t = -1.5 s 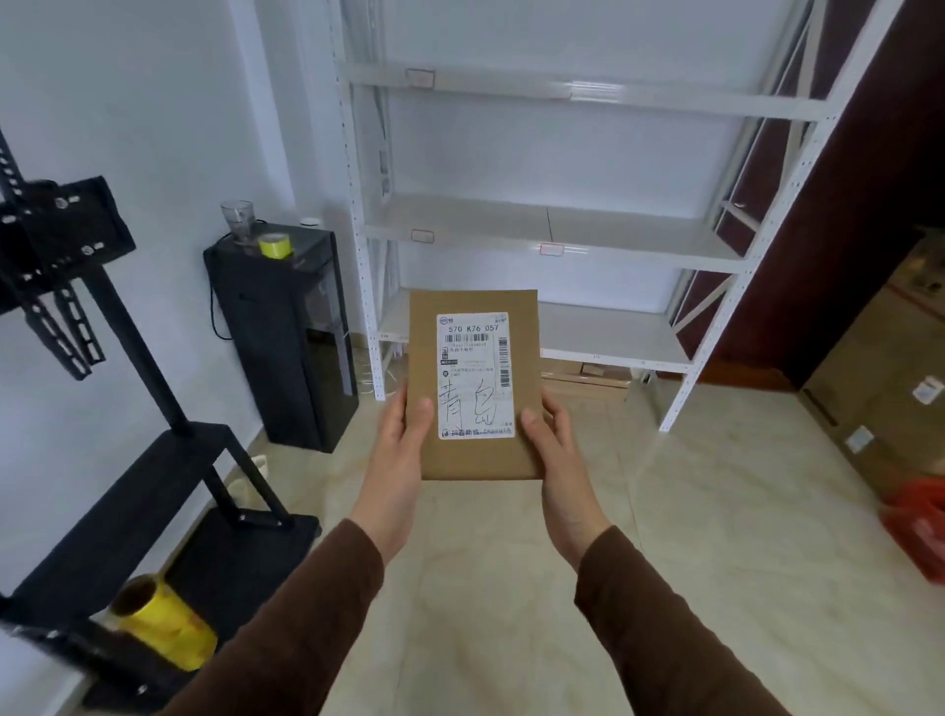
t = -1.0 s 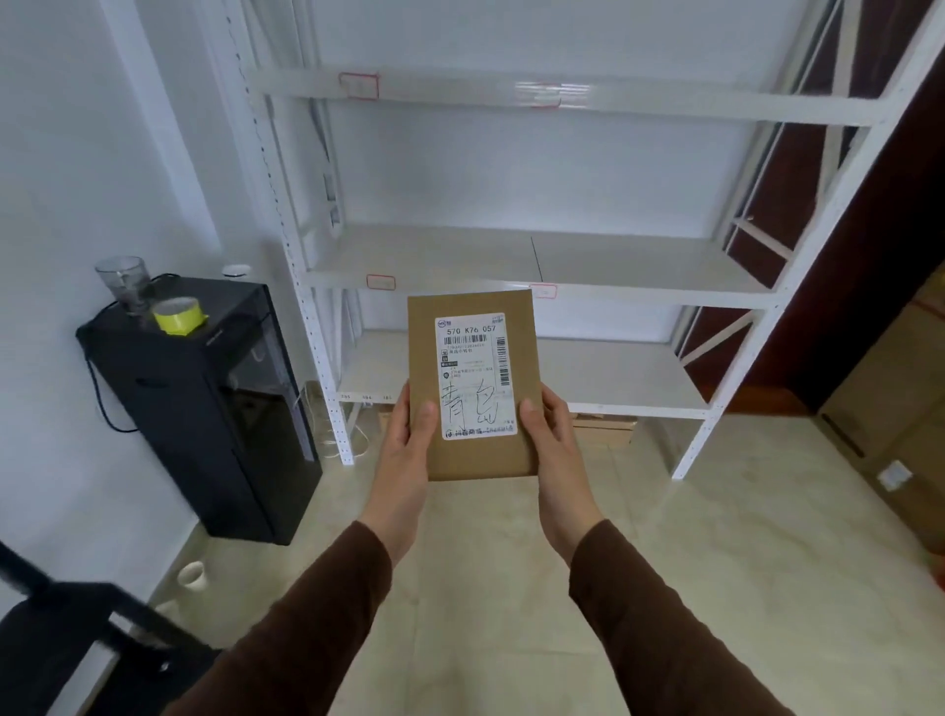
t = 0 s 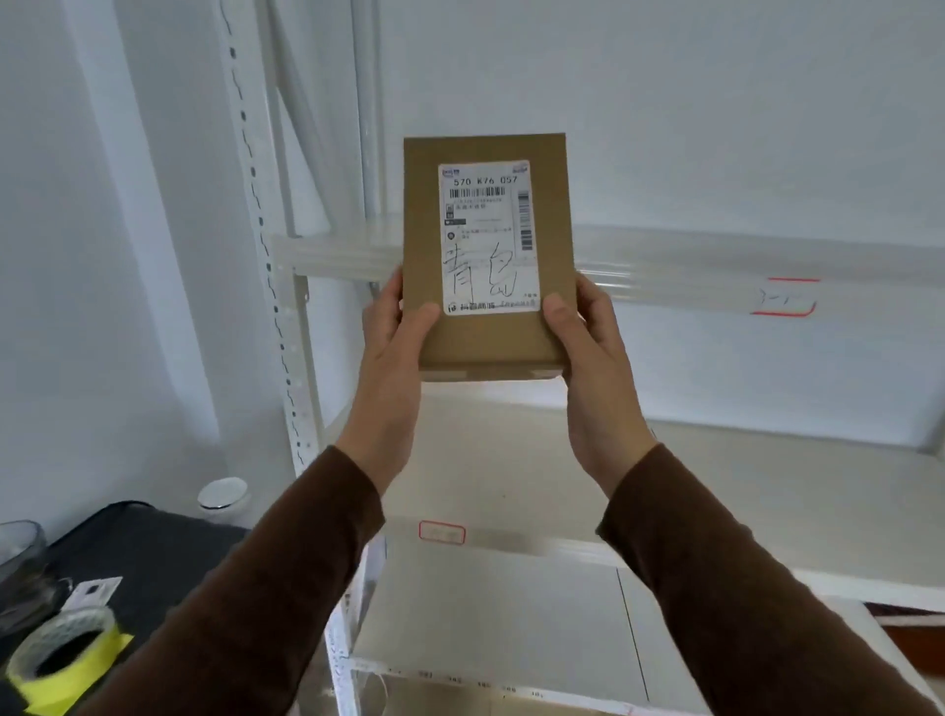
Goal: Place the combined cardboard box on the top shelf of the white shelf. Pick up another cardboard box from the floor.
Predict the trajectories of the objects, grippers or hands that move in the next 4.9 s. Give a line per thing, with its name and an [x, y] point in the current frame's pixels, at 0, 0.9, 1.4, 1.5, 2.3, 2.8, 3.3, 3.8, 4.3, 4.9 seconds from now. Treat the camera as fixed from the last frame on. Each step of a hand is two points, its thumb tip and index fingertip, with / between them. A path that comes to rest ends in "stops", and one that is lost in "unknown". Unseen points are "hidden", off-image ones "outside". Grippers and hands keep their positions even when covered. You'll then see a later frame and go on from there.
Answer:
small cardboard box with shipping label: [489, 255] [469, 189] [447, 186] [447, 186] hidden hidden hidden hidden hidden hidden
left hand: [439, 302]/[423, 260] [450, 158]/[456, 179] [410, 140]/[401, 138] [385, 149]/[375, 136] outside unknown
right hand: [548, 302]/[555, 273] [520, 160]/[502, 184] [493, 145]/[514, 117] [453, 156]/[466, 129] outside unknown

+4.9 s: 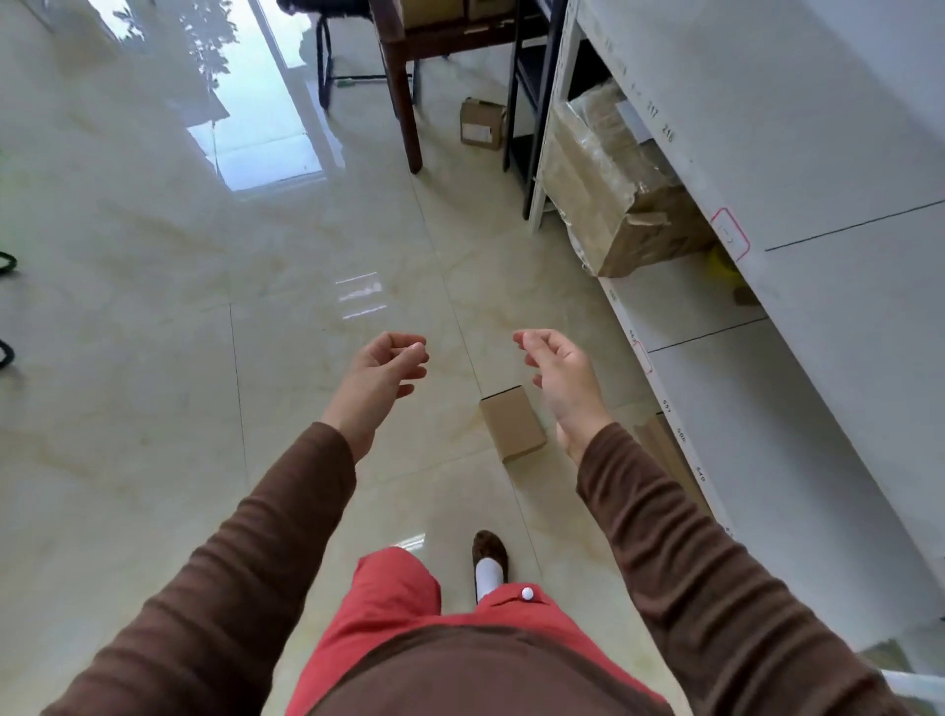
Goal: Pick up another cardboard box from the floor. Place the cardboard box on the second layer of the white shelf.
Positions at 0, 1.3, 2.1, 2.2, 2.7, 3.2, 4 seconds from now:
small cardboard box with shipping label: [512, 422] [512, 422] [512, 422] [512, 422] [511, 424] [533, 438] [401, 311]
left hand: [419, 348]/[427, 348] [643, 272]/[642, 279] [550, 371]/[551, 377] [542, 382]/[545, 389] [520, 408]/[526, 413] [543, 400]/[555, 412] [468, 126]/[548, 173]
right hand: [530, 334]/[513, 339] [619, 318]/[624, 318] [511, 395]/[512, 403] [506, 405]/[506, 414] [500, 419]/[496, 424] [508, 422]/[511, 440] [224, 187]/[160, 295]

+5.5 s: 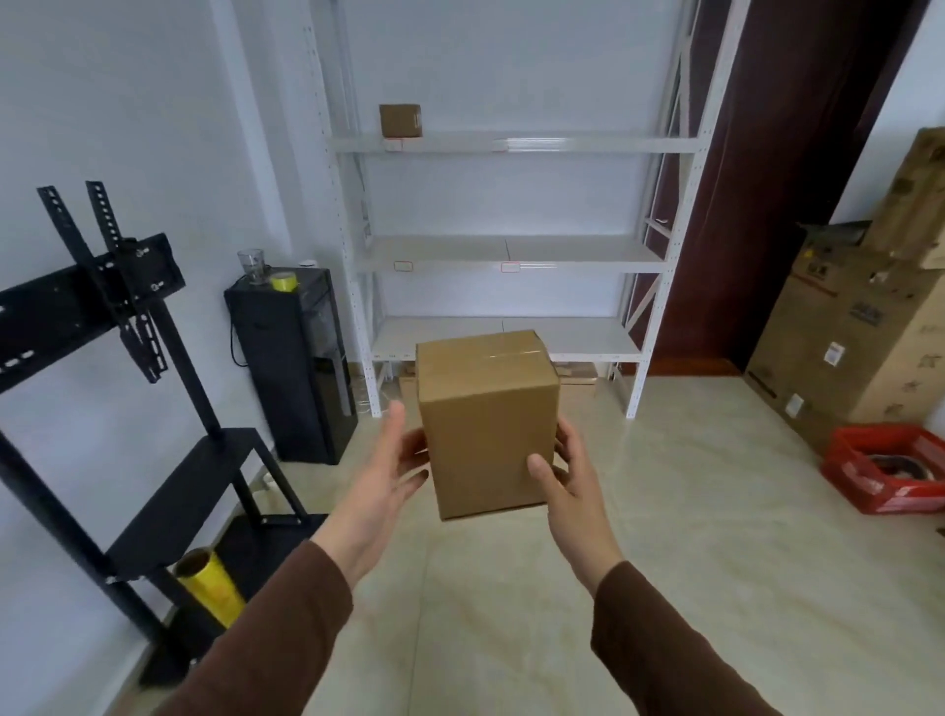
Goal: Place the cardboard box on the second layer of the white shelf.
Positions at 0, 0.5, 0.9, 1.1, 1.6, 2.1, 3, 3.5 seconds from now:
small cardboard box with shipping label: [487, 424] [436, 305] [464, 263] [455, 244] [422, 224] [419, 218] [413, 227] [413, 229]
left hand: [400, 406]/[438, 415] [412, 306]/[417, 314] [456, 281]/[438, 260] [442, 242]/[435, 244] [411, 228]/[408, 222] [407, 222]/[407, 225] [401, 230]/[401, 232] [401, 231]/[400, 234]
right hand: [535, 449]/[549, 407] [482, 295]/[478, 295] [491, 258]/[487, 267] [478, 245]/[476, 250] [439, 228]/[440, 229] [435, 221]/[435, 224] [426, 230]/[427, 234] [427, 231]/[429, 236]

